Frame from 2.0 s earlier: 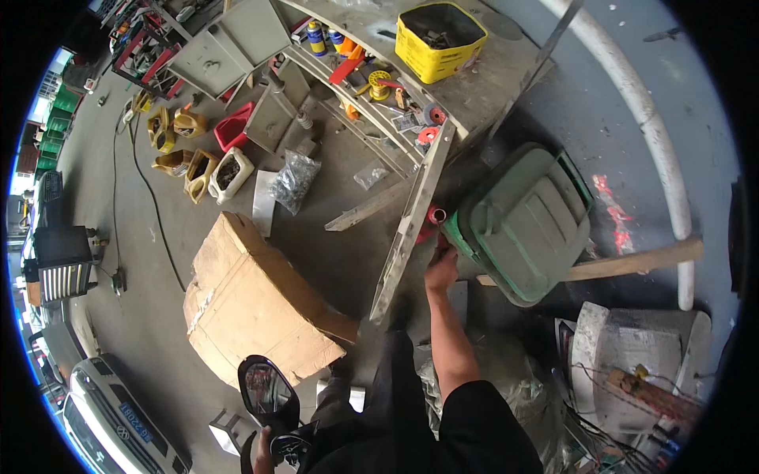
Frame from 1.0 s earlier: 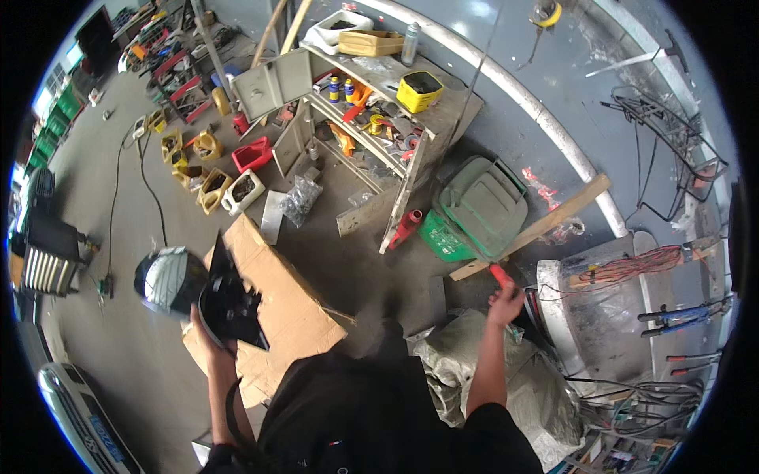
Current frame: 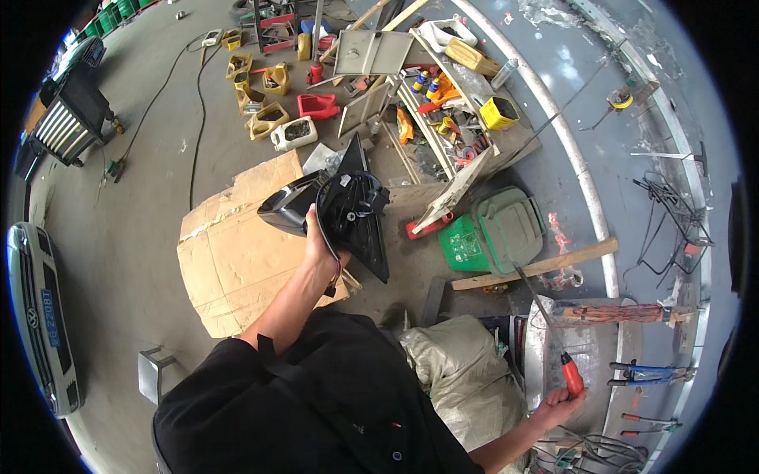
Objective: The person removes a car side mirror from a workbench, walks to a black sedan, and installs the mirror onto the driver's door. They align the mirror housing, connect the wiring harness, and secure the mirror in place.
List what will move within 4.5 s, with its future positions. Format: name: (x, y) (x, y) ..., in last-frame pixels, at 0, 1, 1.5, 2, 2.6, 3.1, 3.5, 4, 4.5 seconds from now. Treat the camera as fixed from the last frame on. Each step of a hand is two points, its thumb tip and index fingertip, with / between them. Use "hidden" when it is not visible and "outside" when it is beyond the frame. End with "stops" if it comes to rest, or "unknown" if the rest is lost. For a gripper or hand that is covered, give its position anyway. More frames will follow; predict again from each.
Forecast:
black car side mirror: (323, 210) (357, 225) (357, 226) (357, 232) (355, 236) (359, 238) (362, 241) stops
long red-handled screwdriver: (565, 355) (517, 344) (516, 342) (536, 336) (510, 311) (505, 311) (529, 297) (523, 272) (517, 270)
left hand: (312, 202)/(345, 195) (346, 216)/(374, 213) (349, 218)/(375, 217) (349, 224)/(378, 221) (351, 229)/(380, 229) (355, 231)/(384, 230) (358, 233)/(388, 232) stops
right hand: (590, 391)/(572, 393) (565, 362)/(552, 363) (572, 362)/(561, 357) (595, 361)/(587, 350) (570, 328)/(559, 321) (570, 348)/(574, 320) (600, 332)/(601, 305) (590, 310)/(594, 286) (582, 307)/(593, 284)

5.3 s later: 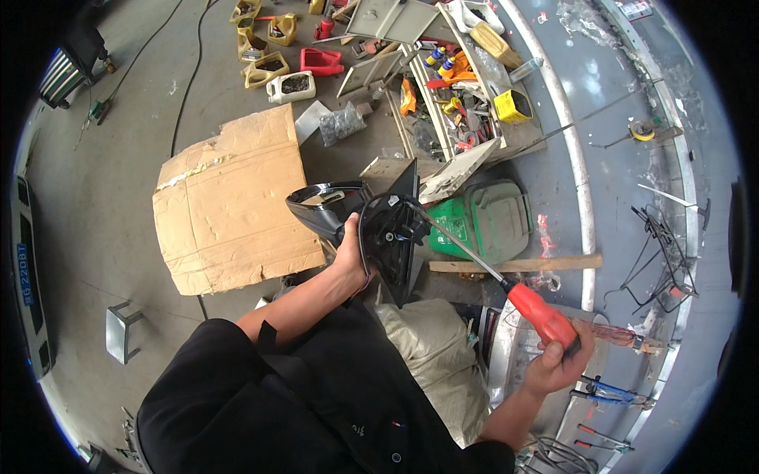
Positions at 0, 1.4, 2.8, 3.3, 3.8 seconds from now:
black car side mirror: (356, 219) (297, 266) (161, 448) (66, 398) hidden
long red-handled screwdriver: (508, 287) (451, 205) hidden hidden hidden
left hand: (354, 213)/(384, 215) (302, 286)/(289, 257) (202, 435)/(189, 439) (96, 400)/(88, 416) unknown
right hand: (556, 351)/(576, 323) (454, 202)/(459, 202) (126, 375)/(119, 367) unknown

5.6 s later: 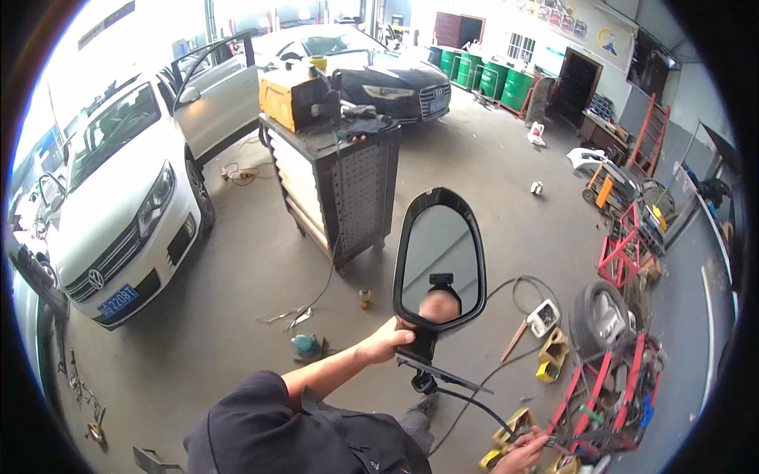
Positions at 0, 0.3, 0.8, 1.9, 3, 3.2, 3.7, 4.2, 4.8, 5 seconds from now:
black car side mirror: (438, 270) (489, 217) (485, 158) (490, 96) (494, 75) (489, 69) (478, 63) (465, 63) (450, 54) (444, 53)
left hand: (409, 339)/(431, 326) (484, 274)/(489, 266) (495, 183)/(494, 185) (499, 104)/(498, 110) (496, 78)/(499, 81) (494, 73)/(495, 76) (483, 66)/(482, 70) (471, 65)/(469, 67) (455, 56)/(453, 58) (449, 55)/(447, 57)
right hand: (543, 436)/(528, 438) (600, 337)/(587, 343) (583, 224)/(576, 229) (547, 123)/(544, 125) (528, 88)/(526, 89) (519, 85)/(517, 86) (509, 86)/(508, 87) (490, 76)/(491, 77) (480, 88)/(481, 88) (466, 78)/(468, 78)

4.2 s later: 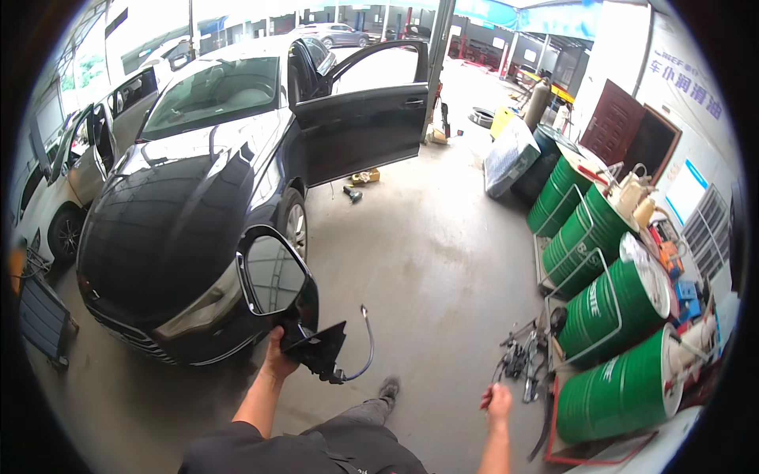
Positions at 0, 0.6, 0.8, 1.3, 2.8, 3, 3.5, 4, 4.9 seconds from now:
black car side mirror: (282, 288) (428, 168) (414, 156) (359, 133) (313, 92) (316, 90) (315, 93) (312, 102) (307, 114)
left hand: (275, 328)/(300, 318) (434, 187)/(438, 190) (424, 173)/(428, 176) (375, 143)/(374, 148) (332, 95)/(321, 105) (334, 92)/(323, 104) (335, 95)/(324, 107) (335, 103)/(327, 115) (329, 113)/(323, 123)
right hand: (497, 384)/(489, 390) (506, 334)/(506, 340) (526, 261)/(528, 266) (452, 151)/(451, 155) (329, 96)/(331, 98) (328, 97)/(331, 100) (326, 98)/(332, 98) (332, 103)/(333, 100) (330, 103)/(335, 105)

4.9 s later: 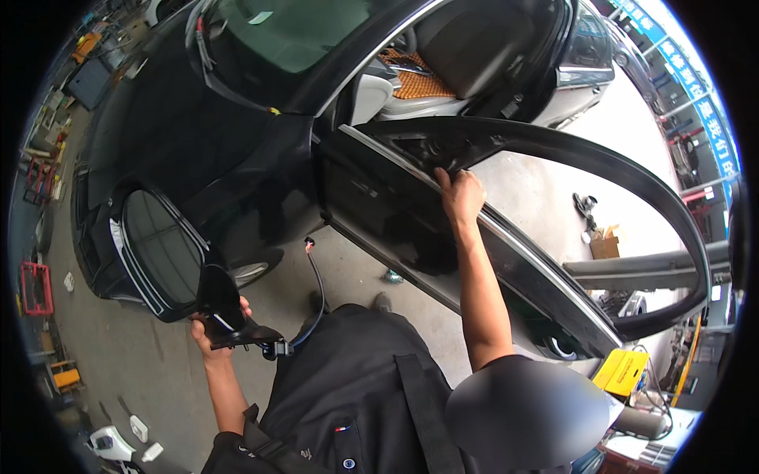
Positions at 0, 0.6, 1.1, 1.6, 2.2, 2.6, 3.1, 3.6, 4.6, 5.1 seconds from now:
black car side mirror: (176, 261) (178, 259) (180, 253) (181, 255) (184, 254) (183, 256) (184, 256) (186, 257) (190, 252) (198, 254)
right hand: (435, 173)/(450, 184) (490, 140)/(493, 145) (488, 145)/(492, 145) (491, 143)/(495, 145) (492, 137)/(490, 148) (493, 135)/(489, 142) (488, 136)/(502, 144) (492, 136)/(497, 139) (493, 133)/(498, 140) (482, 136)/(490, 144)

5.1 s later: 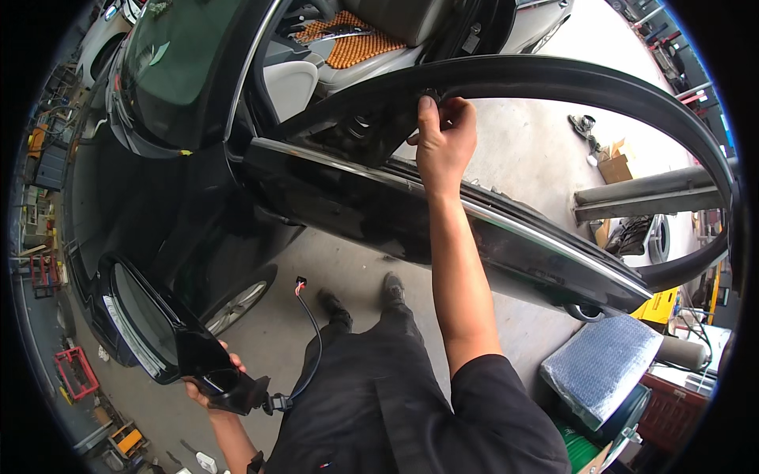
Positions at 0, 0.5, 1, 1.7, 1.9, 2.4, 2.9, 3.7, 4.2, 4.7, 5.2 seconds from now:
left hand: (187, 387)/(207, 340) (190, 385)/(212, 339) (187, 382)/(211, 336) (186, 383)/(211, 333) (186, 385)/(210, 334) (187, 392)/(207, 337) (188, 399)/(207, 339) (186, 400)/(204, 340) (199, 399)/(211, 341) (207, 399)/(222, 339) (207, 406)/(218, 346)
right hand: (419, 98)/(436, 104) (410, 100)/(425, 108) (418, 101)/(422, 119) (423, 96)/(434, 108) (403, 117)/(430, 117) (432, 95)/(433, 103) (412, 88)/(424, 107) (381, 124)/(386, 124) (368, 129)/(379, 128) (362, 135)/(374, 135) (345, 133)/(367, 141)

